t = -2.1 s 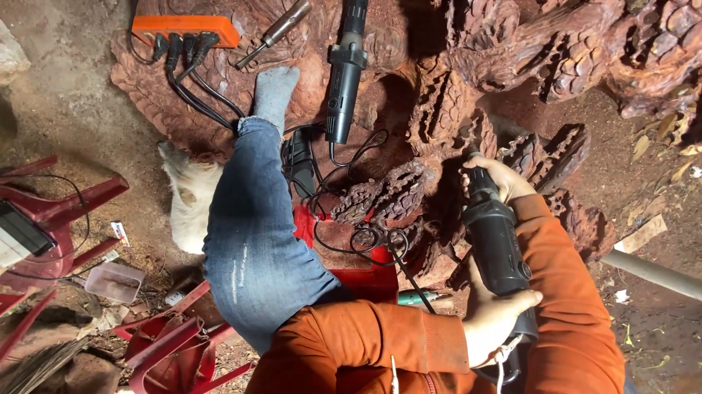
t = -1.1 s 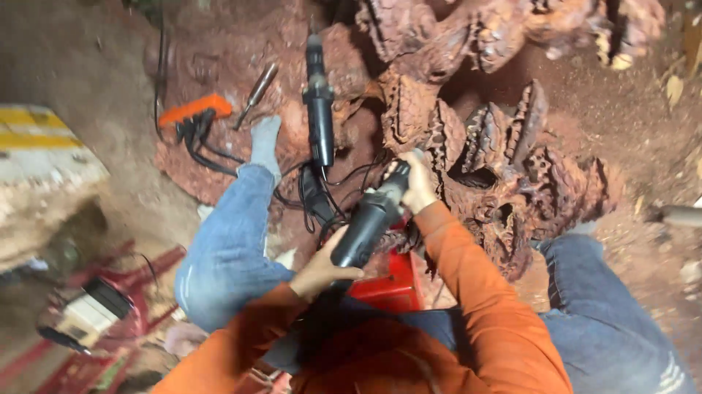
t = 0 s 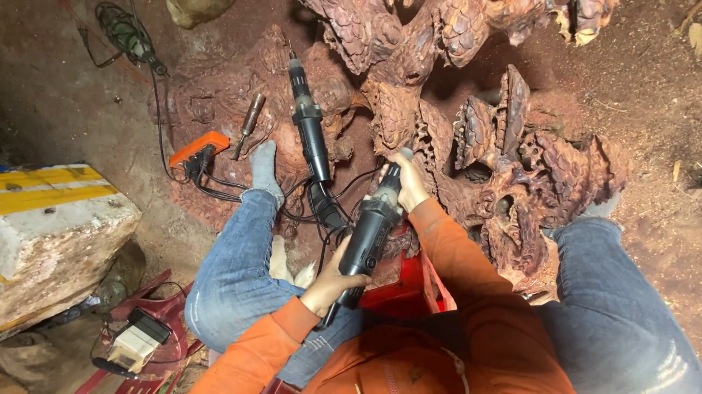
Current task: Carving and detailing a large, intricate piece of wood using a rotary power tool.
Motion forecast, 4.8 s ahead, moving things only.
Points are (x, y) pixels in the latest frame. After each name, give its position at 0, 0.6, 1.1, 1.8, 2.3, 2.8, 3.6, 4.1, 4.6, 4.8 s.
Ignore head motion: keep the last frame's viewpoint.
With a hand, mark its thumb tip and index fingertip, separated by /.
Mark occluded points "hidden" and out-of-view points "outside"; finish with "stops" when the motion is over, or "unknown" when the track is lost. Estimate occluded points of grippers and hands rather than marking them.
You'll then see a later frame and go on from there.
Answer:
black rotary grinder: (373, 227) (373, 222) (372, 222) (373, 223) (373, 221) (373, 221) (379, 218) (376, 216) (378, 214) (379, 211)
left hand: (374, 278)/(358, 234) (383, 275)/(365, 226) (379, 278)/(361, 227) (380, 279)/(361, 228) (377, 276)/(361, 226) (375, 275)/(358, 227) (381, 274)/(363, 225) (380, 275)/(360, 224) (380, 274)/(361, 222) (385, 268)/(367, 218)
right hand: (388, 156)/(394, 159) (391, 153)/(396, 156) (394, 151)/(395, 152) (391, 154)/(394, 158) (391, 152)/(395, 157) (391, 152)/(393, 157) (399, 151)/(403, 152) (397, 150)/(399, 151) (399, 146)/(399, 149) (402, 144)/(400, 147)

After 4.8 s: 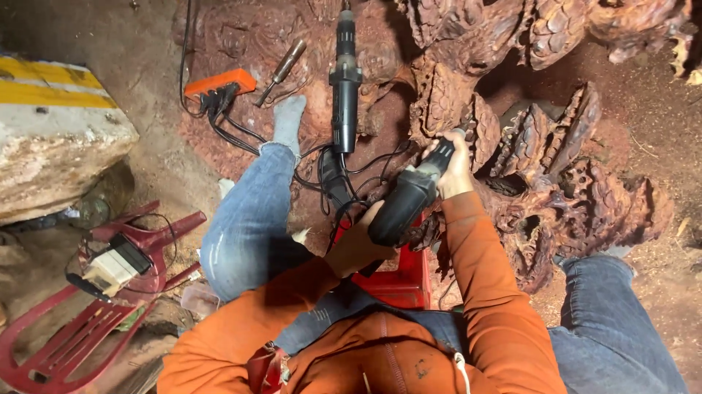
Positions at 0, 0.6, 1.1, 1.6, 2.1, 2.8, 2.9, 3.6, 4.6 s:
black rotary grinder: (409, 195) (418, 181) (416, 179) (401, 201) stops
left hand: (411, 254)/(398, 200) (416, 239)/(406, 187) (422, 238)/(407, 181) (405, 259)/(390, 205) (401, 256)/(392, 202) (404, 257)/(395, 203) (403, 259)/(391, 203) (404, 258)/(391, 204) (410, 259)/(392, 204)

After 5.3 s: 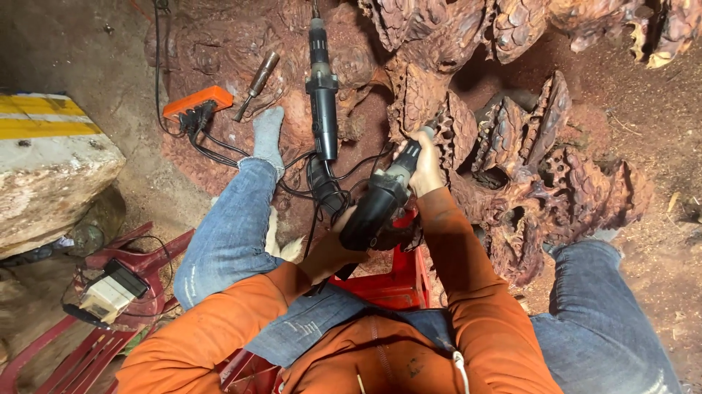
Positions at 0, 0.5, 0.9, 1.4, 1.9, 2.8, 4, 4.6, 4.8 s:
black rotary grinder: (381, 201) (378, 195) (379, 197) (381, 200) (381, 204) (391, 213) (373, 212) (370, 180) (373, 173)
left hand: (376, 259)/(364, 206) (382, 249)/(375, 199) (380, 255)/(373, 204) (377, 257)/(369, 203) (378, 257)/(365, 203) (396, 273)/(381, 219) (374, 270)/(360, 213) (378, 251)/(370, 184) (385, 239)/(377, 171)
right hand: (410, 132)/(410, 136) (409, 127)/(409, 133) (408, 129)/(410, 136) (415, 132)/(416, 137) (415, 138)/(417, 137) (419, 144)/(419, 147) (407, 142)/(409, 149) (414, 124)/(408, 131) (417, 121)/(410, 128)

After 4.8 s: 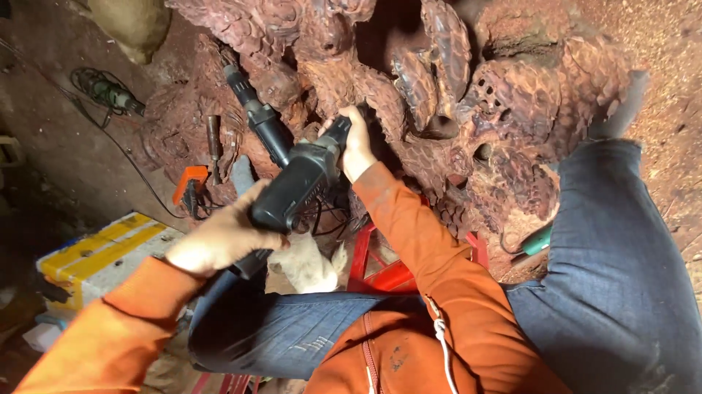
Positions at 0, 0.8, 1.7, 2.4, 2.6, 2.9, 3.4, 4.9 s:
black rotary grinder: (301, 182) (294, 157) (313, 165) (335, 225) (333, 220) (332, 215) (336, 206) (387, 203)
left hand: (300, 246)/(287, 182) (287, 222)/(273, 148) (301, 234)/(284, 172) (338, 287)/(318, 234) (330, 283)/(313, 230) (331, 280)/(314, 226) (332, 270)/(320, 218) (425, 258)/(390, 218)
right hand: (338, 109)/(339, 118) (344, 98)/(336, 103) (354, 101)/(347, 109) (347, 140)/(349, 142) (349, 136)/(350, 136) (347, 133)/(346, 136) (349, 128)/(347, 133) (362, 126)/(361, 137)

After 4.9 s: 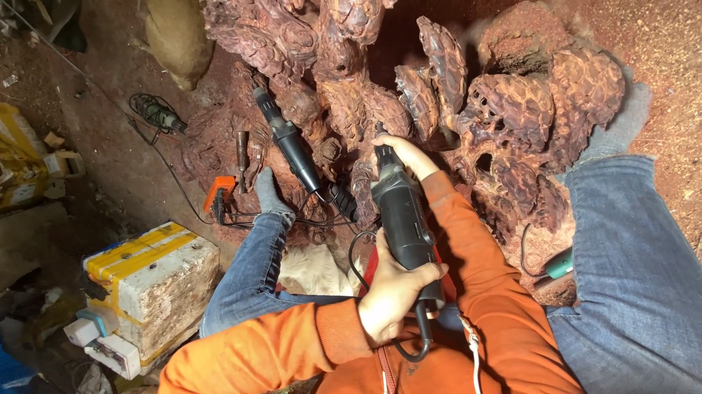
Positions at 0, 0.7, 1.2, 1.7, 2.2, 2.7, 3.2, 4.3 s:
black rotary grinder: (401, 214) (356, 279) (361, 282) (361, 273) (328, 251) (321, 238) (311, 229) (299, 203)
left hand: (438, 268)/(403, 230) (343, 348)/(323, 287) unknown
right hand: (375, 142)/(375, 152) (346, 190)/(344, 194) (344, 194)/(342, 199) (349, 190)/(346, 194) (346, 175)/(344, 177) (355, 166)/(353, 168) (343, 161)/(348, 166) (350, 154)/(352, 151)

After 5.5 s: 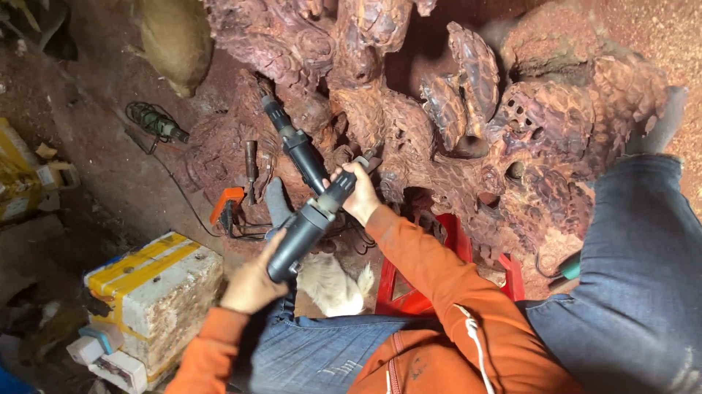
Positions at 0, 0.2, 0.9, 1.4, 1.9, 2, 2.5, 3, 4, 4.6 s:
black rotary grinder: (309, 224) (340, 241) (370, 237) (370, 239) (370, 241) (370, 242) (373, 239) (379, 237) (385, 238) (389, 237)
left hand: (290, 283)/(288, 228) (336, 309)/(316, 251) (374, 295)/(354, 244) (375, 295)/(353, 246) (374, 298)/(353, 247) (374, 299)/(354, 247) (376, 298)/(356, 245) (383, 296)/(363, 244) (399, 295)/(371, 245) (403, 296)/(375, 246)
right hand: (344, 164)/(346, 165) (355, 169)/(353, 172) (371, 163)/(379, 166) (371, 162)/(379, 166) (372, 164)/(379, 168) (372, 164)/(378, 169) (375, 165)/(382, 168) (383, 162)/(389, 164) (388, 166)/(394, 165) (388, 167)/(397, 162)

